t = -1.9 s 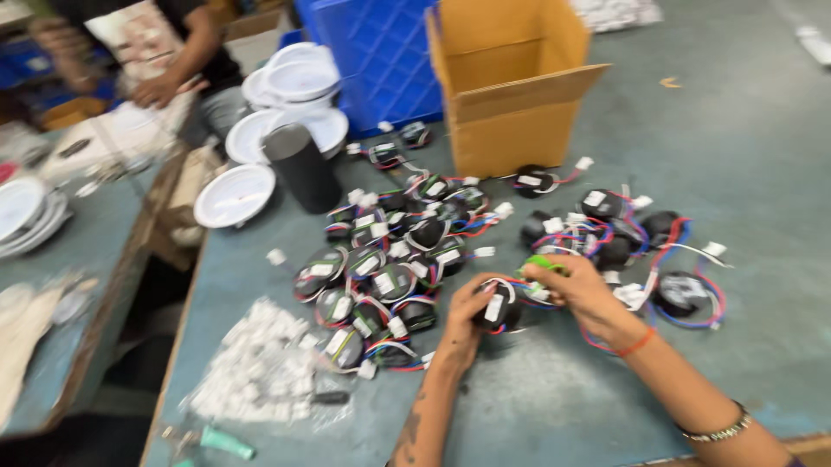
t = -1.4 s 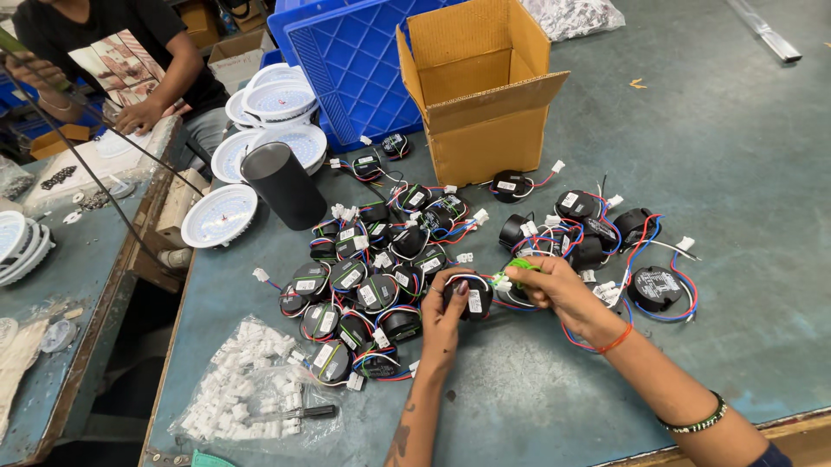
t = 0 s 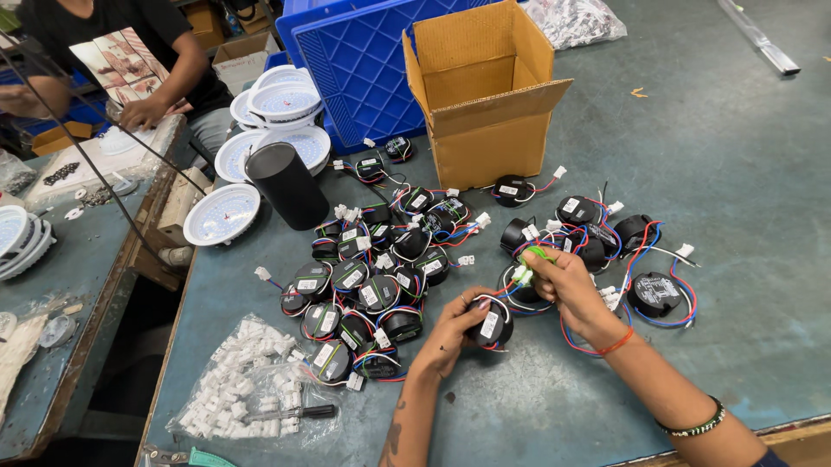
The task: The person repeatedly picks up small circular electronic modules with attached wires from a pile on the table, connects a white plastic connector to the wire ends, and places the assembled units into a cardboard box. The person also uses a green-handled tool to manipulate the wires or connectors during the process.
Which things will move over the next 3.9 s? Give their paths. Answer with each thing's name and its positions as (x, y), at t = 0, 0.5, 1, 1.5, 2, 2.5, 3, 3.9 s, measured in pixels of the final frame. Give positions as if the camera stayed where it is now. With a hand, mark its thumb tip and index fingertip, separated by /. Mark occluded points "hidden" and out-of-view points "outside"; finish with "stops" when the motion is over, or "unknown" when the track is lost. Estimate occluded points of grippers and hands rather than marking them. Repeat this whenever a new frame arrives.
round black module with wires: (490, 324) (483, 337) (470, 340) (473, 338) (477, 351) (458, 325) (492, 213) (553, 196)
bunch of green rubber bands: (535, 256) (527, 262) (523, 261) (522, 272) (521, 271) (527, 282) (505, 320) (509, 297)
left hand: (487, 305)/(498, 299) (488, 315)/(497, 316) (482, 298)/(483, 317) (487, 301)/(497, 294) (494, 318)/(510, 302) (442, 284)/(462, 288) (484, 211)/(478, 196) (498, 307)/(499, 299)
right hand: (528, 256)/(532, 270) (536, 248)/(540, 269) (539, 248)/(533, 268) (516, 264)/(517, 282) (512, 270)/(518, 289) (521, 264)/(530, 285) (495, 312)/(498, 322) (506, 276)/(517, 301)

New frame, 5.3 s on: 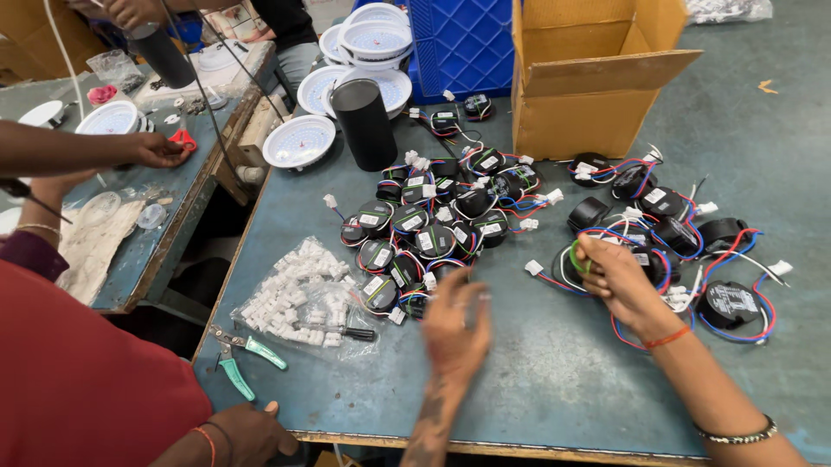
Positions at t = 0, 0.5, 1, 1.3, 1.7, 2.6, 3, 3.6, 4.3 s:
bunch of green rubber bands: (580, 257) (562, 257) (563, 255) (563, 254) (562, 256) (580, 238) (549, 263) (572, 244) (556, 262)
round black module with wires: (418, 304) (442, 300) (539, 252) (522, 263) (532, 267) (531, 259) (524, 220) (589, 207) (589, 207)
left hand: (482, 298)/(479, 285) (451, 310)/(429, 279) (520, 240)/(525, 233) (511, 239)/(527, 228) (539, 254)/(521, 231) (526, 258)/(520, 232) (517, 218)/(509, 197) (561, 252)/(554, 234) (542, 268)/(546, 255)
right hand: (583, 241)/(582, 263) (545, 266)/(546, 274) (555, 261)/(545, 268) (550, 262)/(544, 264) (545, 264)/(551, 274) (590, 228)/(579, 246) (540, 259)/(547, 278) (561, 247)/(556, 254) (554, 259)/(550, 273)

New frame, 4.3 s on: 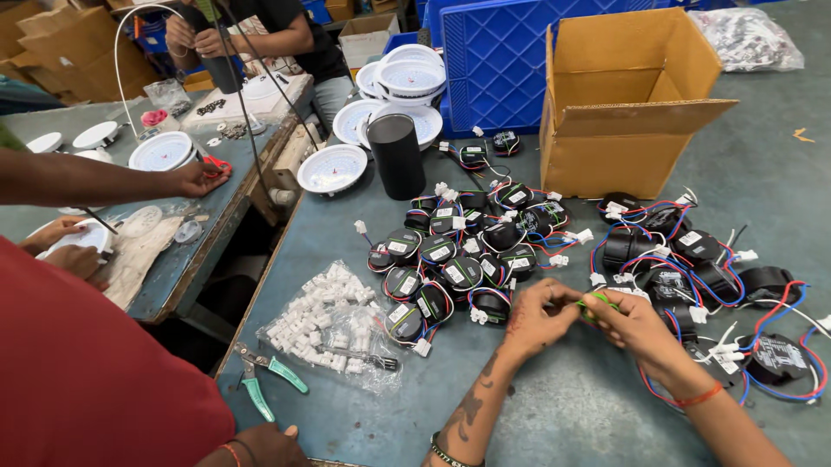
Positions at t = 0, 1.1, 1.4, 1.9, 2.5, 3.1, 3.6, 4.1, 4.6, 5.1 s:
bunch of green rubber bands: (592, 305) (593, 303) (595, 302) (587, 313) (586, 315) (591, 313) (588, 306) (584, 304) (576, 301) (567, 294)
left hand: (578, 310)/(582, 297) (581, 307)/(578, 299) (573, 296)/(576, 293) (578, 312)/(581, 299) (573, 311)/(580, 299) (593, 331)/(587, 308) (585, 309)/(584, 299) (577, 299)/(579, 289) (569, 298)/(571, 285) (557, 296)/(568, 293)
right hand: (590, 301)/(585, 316) (609, 291)/(602, 313) (609, 291)/(600, 308) (598, 297)/(595, 322) (595, 302)/(592, 323) (597, 301)/(596, 328) (595, 304)/(597, 327) (600, 312)/(583, 326) (595, 299)/(582, 291) (601, 297)/(586, 287)

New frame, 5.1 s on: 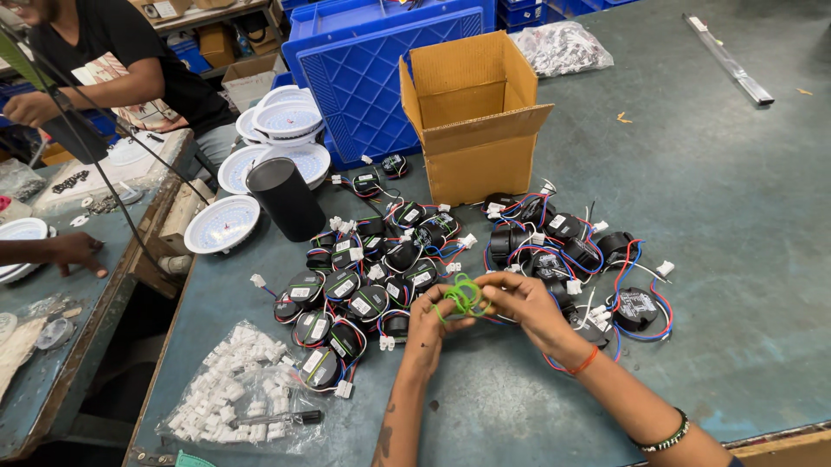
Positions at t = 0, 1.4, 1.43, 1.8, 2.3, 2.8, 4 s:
bunch of green rubber bands: (462, 296) (470, 314) (471, 313) (464, 312) (467, 315) (468, 312) (489, 282)
left hand: (455, 300)/(464, 294) (473, 308)/(480, 280) (471, 308)/(479, 281) (467, 306)/(463, 284) (470, 308)/(463, 275) (468, 309)/(473, 291) (488, 288)/(471, 254)
right hand: (488, 291)/(476, 285) (491, 293)/(479, 272) (491, 294)/(479, 273) (488, 289)/(483, 276) (485, 297)/(479, 281) (490, 297)/(483, 283) (498, 288)/(493, 278)

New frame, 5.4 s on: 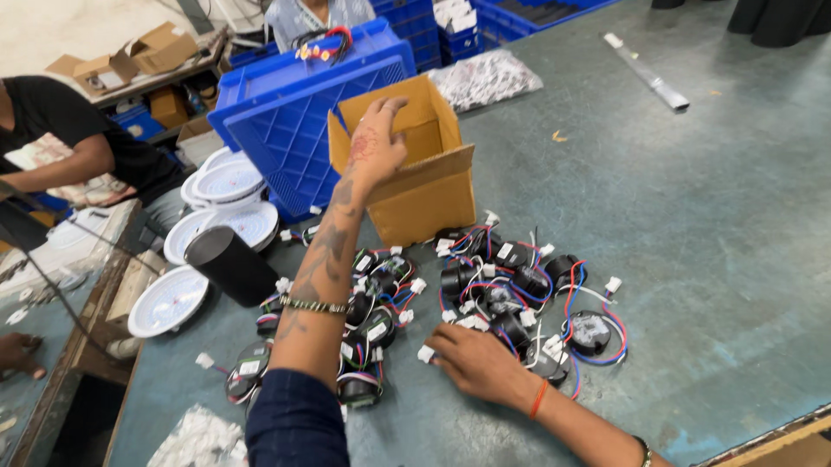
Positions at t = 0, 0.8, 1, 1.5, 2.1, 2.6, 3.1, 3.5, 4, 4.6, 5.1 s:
round black module with wires: (358, 388) (371, 373) (419, 362) (436, 351) (432, 348) (423, 360) (421, 368) (424, 420) (477, 274) (602, 285) (602, 285)
green rubber band: hidden hidden (415, 358) (428, 340) (413, 341) (404, 354) (412, 366) (439, 341) (429, 371) (431, 352) (440, 349)
round black module with wires: (318, 365) (318, 365) (318, 365) (318, 365) (318, 365) (318, 365) (318, 365) (318, 365) (318, 365) (311, 370) (305, 375)
left hand: (399, 141)/(406, 103) (360, 404)/(373, 375) (410, 378)/(407, 346) (424, 350)/(417, 321) (395, 337)/(417, 333) (392, 339)/(407, 341) (396, 343)/(413, 354) (414, 391)/(431, 362) (442, 303)/(431, 266) (343, 353)/(324, 338) (323, 391)/(308, 346)
right hand: (437, 366)/(430, 347) (426, 368)/(420, 358) (434, 346)/(421, 329) (448, 344)/(436, 317) (438, 338)/(438, 304) (420, 356)/(413, 346) (433, 365)/(432, 369) (447, 336)/(444, 340) (426, 381)/(420, 371) (432, 353)/(435, 354) (438, 350)/(430, 349)

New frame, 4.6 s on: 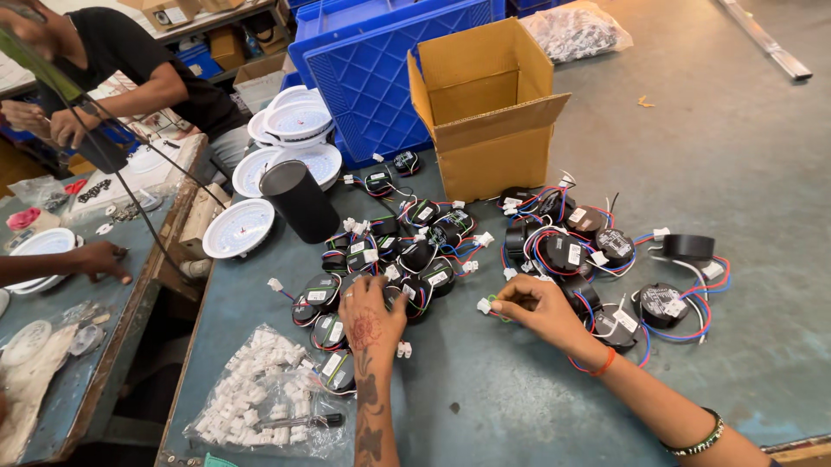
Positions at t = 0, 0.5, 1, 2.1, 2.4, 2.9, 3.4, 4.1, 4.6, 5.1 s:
green rubber band: (495, 305) (504, 304) (467, 371) (443, 376) (440, 413) (468, 389) (465, 398) hidden hidden hidden
round black module with wires: (371, 310) (364, 314) (412, 382) (425, 390) (417, 389) (411, 396) (419, 401) (429, 399) (434, 402) (460, 400)
left hand: (407, 296)/(390, 279) (385, 329)/(374, 284) (405, 406)/(397, 363) (417, 402)/(409, 367) (404, 400)/(400, 366) (389, 403)/(394, 373) (432, 417)/(407, 376) (434, 413)/(418, 367) (451, 429)/(418, 372) (471, 436)/(433, 379)
right hand: (496, 307)/(497, 308) (502, 305)/(493, 303) (470, 371)/(459, 361) (463, 375)/(454, 371) (448, 400)/(446, 367) (469, 385)/(453, 390) (465, 385)/(459, 399) (445, 407)/(440, 395) (450, 405)/(446, 392) (478, 398)/(477, 396)

